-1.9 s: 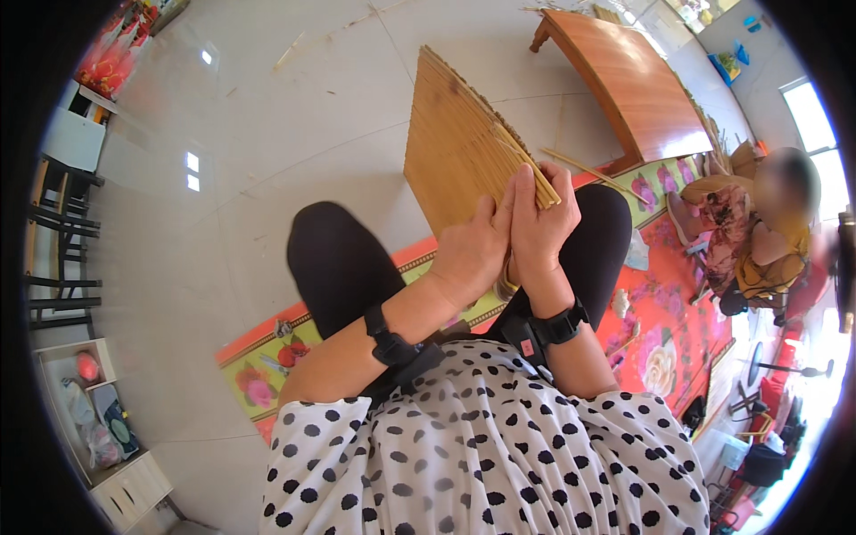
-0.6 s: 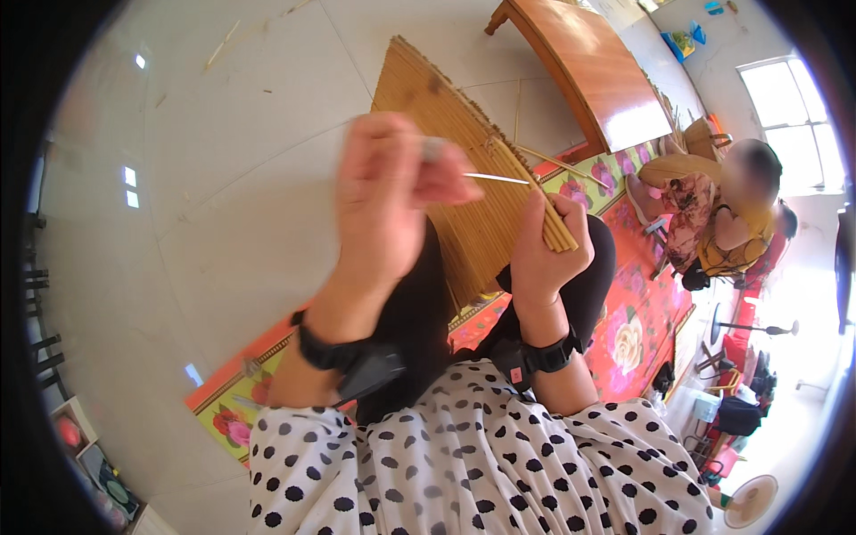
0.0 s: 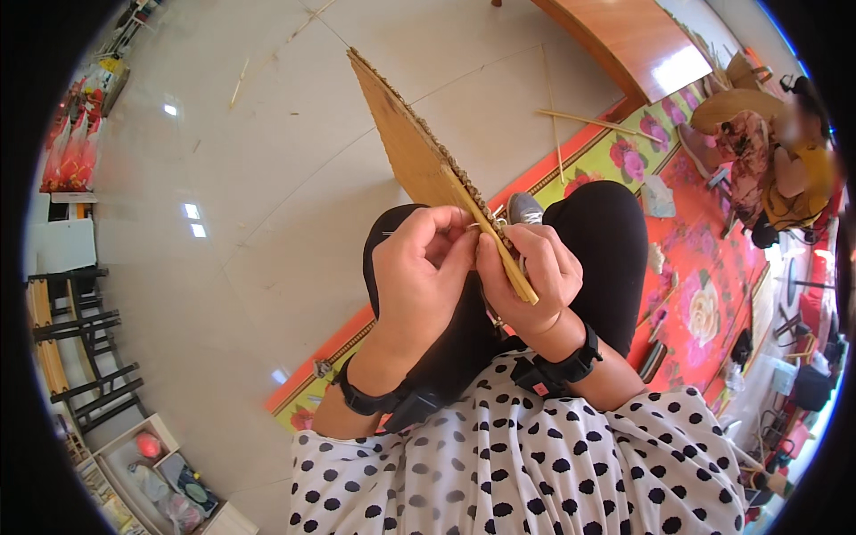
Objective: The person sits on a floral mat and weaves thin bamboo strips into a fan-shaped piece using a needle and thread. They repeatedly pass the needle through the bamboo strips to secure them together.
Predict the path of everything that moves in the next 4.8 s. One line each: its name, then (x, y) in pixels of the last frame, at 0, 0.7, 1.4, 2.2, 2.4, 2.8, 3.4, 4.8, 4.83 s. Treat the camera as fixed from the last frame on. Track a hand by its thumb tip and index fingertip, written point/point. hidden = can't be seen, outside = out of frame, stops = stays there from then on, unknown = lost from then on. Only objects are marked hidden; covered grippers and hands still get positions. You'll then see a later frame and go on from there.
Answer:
fan-shaped woven bamboo piece: (431, 167) (443, 187) (440, 173) (438, 148) (436, 147) (436, 144) (429, 148) (413, 194) (412, 195)
needle with white thread: (468, 227) (420, 275) (384, 218) (523, 183) (521, 182) (525, 182) (522, 191) (441, 263) (438, 266)
left hand: (469, 232)/(462, 220) (371, 307)/(353, 296) (355, 231)/(358, 205) (506, 221)/(522, 189) (507, 219)/(519, 189) (507, 221)/(521, 191) (495, 233)/(506, 207) (423, 281)/(435, 260) (419, 284)/(431, 263)
right hand: (482, 232)/(503, 229) (461, 254)/(490, 243) (510, 206)/(534, 197) (566, 184)/(577, 183) (565, 185)/(578, 183) (563, 187)/(577, 184) (554, 195)/(568, 194) (445, 295)/(481, 247) (441, 299)/(477, 248)

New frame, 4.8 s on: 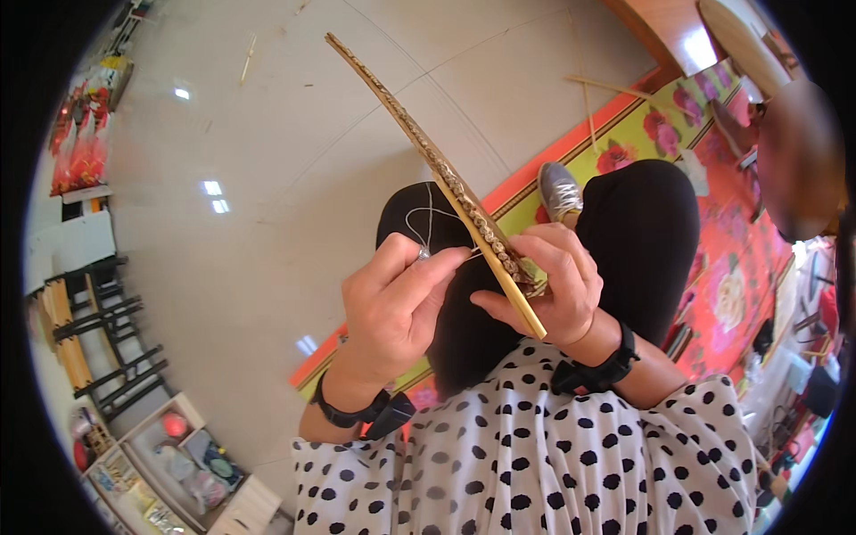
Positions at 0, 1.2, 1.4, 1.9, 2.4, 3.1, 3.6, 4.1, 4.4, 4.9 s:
fan-shaped woven bamboo piece: (439, 174) (463, 193) (459, 191) (458, 187) (460, 184) (453, 182) (447, 186) (442, 189) (442, 195) (445, 133)
needle with white thread: (468, 253) (422, 287) (420, 286) (423, 279) (429, 277) (424, 283) (434, 287) (435, 281) (408, 276) (465, 142)
left hand: (447, 271)/(461, 251) (398, 310)/(410, 296) (391, 299)/(407, 288) (398, 286)/(412, 275) (414, 286)/(427, 268) (399, 285)/(408, 279) (408, 290)/(413, 286) (425, 281)/(412, 270) (347, 230)/(345, 194) (387, 185)/(374, 168)
right hand: (471, 289)/(512, 235) (481, 295)/(481, 252) (479, 293)/(477, 253) (480, 289)/(478, 248) (475, 290)/(475, 248) (474, 292)/(471, 252) (471, 298)/(466, 258) (469, 292)/(463, 258) (471, 266)/(457, 237) (501, 122)/(543, 65)

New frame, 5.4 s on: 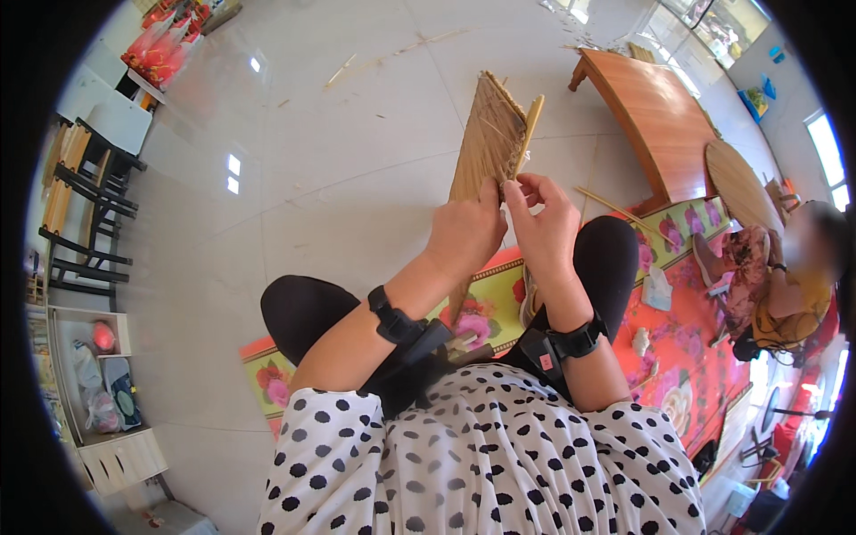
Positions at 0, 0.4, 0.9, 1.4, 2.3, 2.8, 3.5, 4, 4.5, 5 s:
fan-shaped woven bamboo piece: (487, 154) (494, 174) (484, 175) (479, 170) (477, 165) (481, 164) (484, 164) (476, 159) (484, 164) (484, 162)
needle with white thread: (498, 134) (514, 169) (517, 172) (510, 186) (542, 173) (556, 172) hidden hidden (552, 167) (557, 165)
left hand: (495, 214)/(486, 189) (518, 249)/(505, 197) (518, 263)/(509, 210) (526, 260)/(504, 203) (533, 249)/(522, 193) (537, 246)/(534, 195) (533, 242)/(539, 196) (531, 214)/(527, 177) (547, 170)/(547, 170) (548, 170)/(549, 168)
right hand: (508, 186)/(519, 183) (511, 203)/(525, 195) (523, 209)/(534, 210) (534, 224)/(546, 204) (570, 172)/(568, 178) (580, 168)/(574, 176) (584, 172)/(582, 184) (578, 184)/(580, 195) (583, 190)/(583, 196) (587, 197)/(584, 195)

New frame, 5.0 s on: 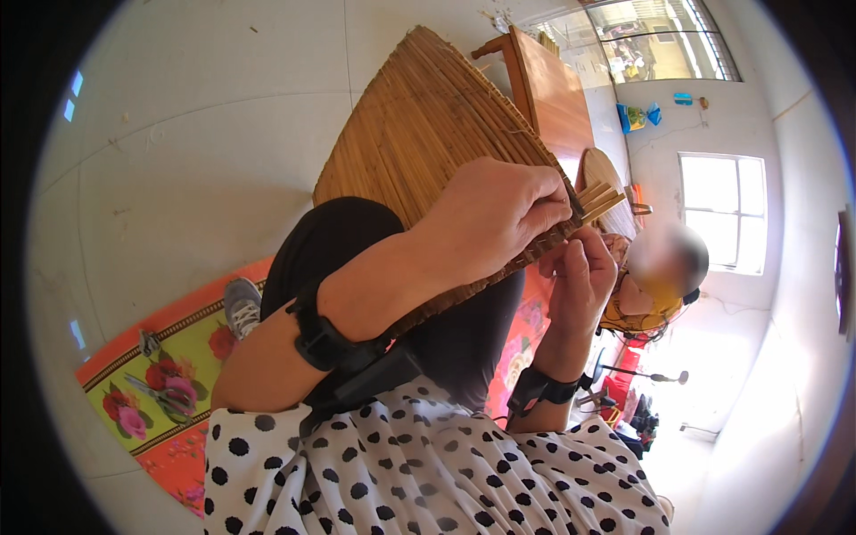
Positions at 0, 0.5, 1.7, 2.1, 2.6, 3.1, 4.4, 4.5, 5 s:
fan-shaped woven bamboo piece: (431, 144) (434, 138) (451, 169) (438, 150) (442, 140) (434, 139) (427, 166) (424, 164) (410, 168)
needle with white thread: (567, 211) (549, 223) (91, 153) (494, 217) (510, 221) (525, 207) (507, 249) (506, 259) (508, 274)
left hand: (558, 214)/(551, 206) (538, 226)/(541, 219) unknown
right hand: (565, 241)/(554, 231) (538, 222)/(540, 240) (513, 204)/(525, 214) (514, 207)/(522, 212) (520, 206)/(529, 216) (521, 216)/(533, 237) (498, 265)/(521, 248) (498, 267)/(522, 248) (491, 271)/(515, 257)

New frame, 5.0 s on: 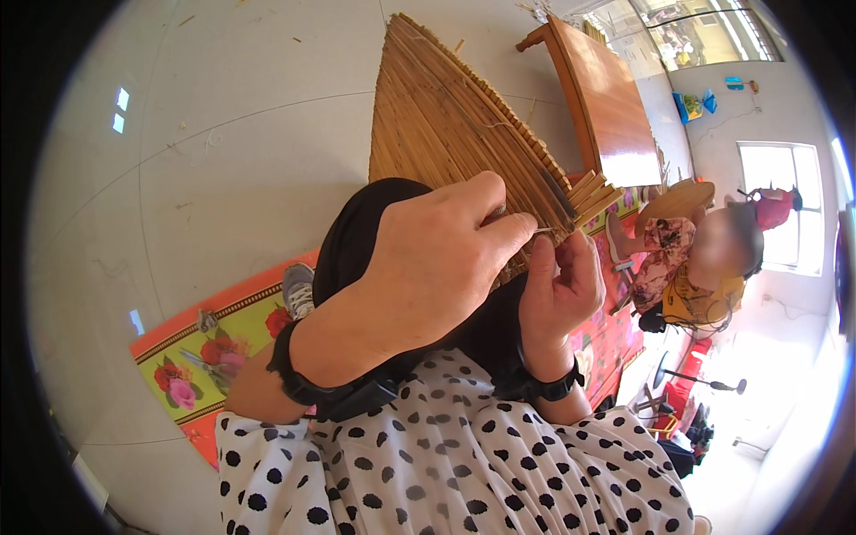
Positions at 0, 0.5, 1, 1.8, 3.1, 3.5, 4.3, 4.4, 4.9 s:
fan-shaped woven bamboo piece: (448, 140) (442, 141) (440, 141) (446, 137) (454, 138) (450, 153) (451, 150) (460, 144) (490, 117)
needle with white thread: (542, 230) (538, 235) (535, 237) (539, 237) (467, 226) (405, 267) (413, 270) (426, 258) (473, 199)
left hand: (503, 251)/(517, 227) (499, 255)/(510, 233) (494, 255)/(518, 229) (490, 249)/(522, 227) (431, 231)/(472, 213) (382, 262)/(410, 240) (386, 265)/(414, 239) (398, 252)/(431, 226) (458, 183)/(481, 176)
right hand: (533, 238)/(556, 222) (525, 242)/(551, 225) (522, 244)/(549, 227) (523, 243)/(546, 226) (458, 243)/(500, 204) (417, 277)/(454, 226) (425, 271)/(468, 226) (432, 260)/(475, 216) (470, 214)/(515, 175)

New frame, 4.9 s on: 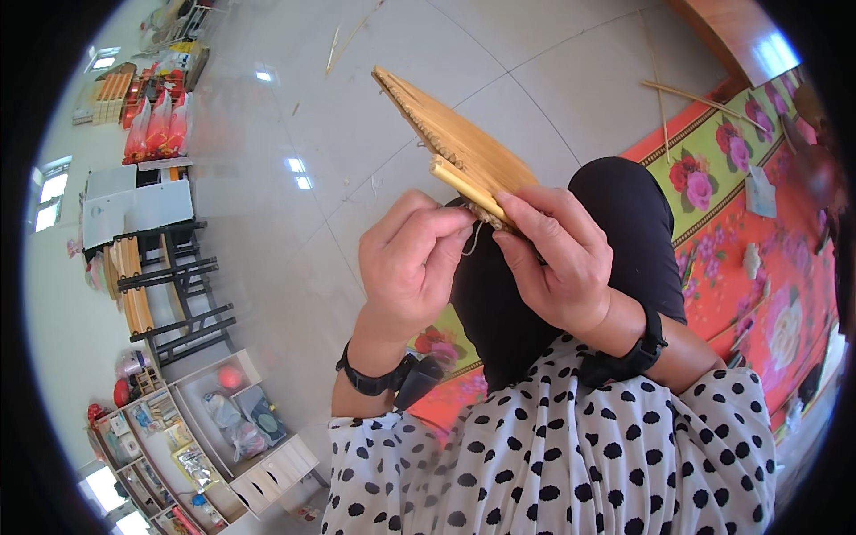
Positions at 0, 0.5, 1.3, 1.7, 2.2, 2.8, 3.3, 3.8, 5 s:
fan-shaped woven bamboo piece: (461, 147) (463, 146) (474, 148) (476, 142) (475, 151) (477, 149) (477, 151) (474, 154) (455, 179)
needle with white thread: (473, 234) (470, 234) (467, 238) (471, 233) (459, 242) (460, 240) (463, 242) (456, 243) (481, 191)
left hand: (460, 224)/(466, 215) (461, 222)/(456, 217) (454, 235)/(447, 226) (463, 223)/(456, 221) (443, 243)/(439, 232) (435, 236)/(447, 221) (448, 236)/(448, 229) (428, 239)/(430, 235) (404, 180)/(401, 163)
right hand: (499, 236)/(503, 194) (493, 235)/(495, 195) (492, 239)/(498, 197) (494, 237)/(500, 195) (492, 243)/(495, 204) (494, 243)/(497, 204) (495, 245)/(500, 203) (494, 243)/(497, 204) (506, 176)/(497, 141)

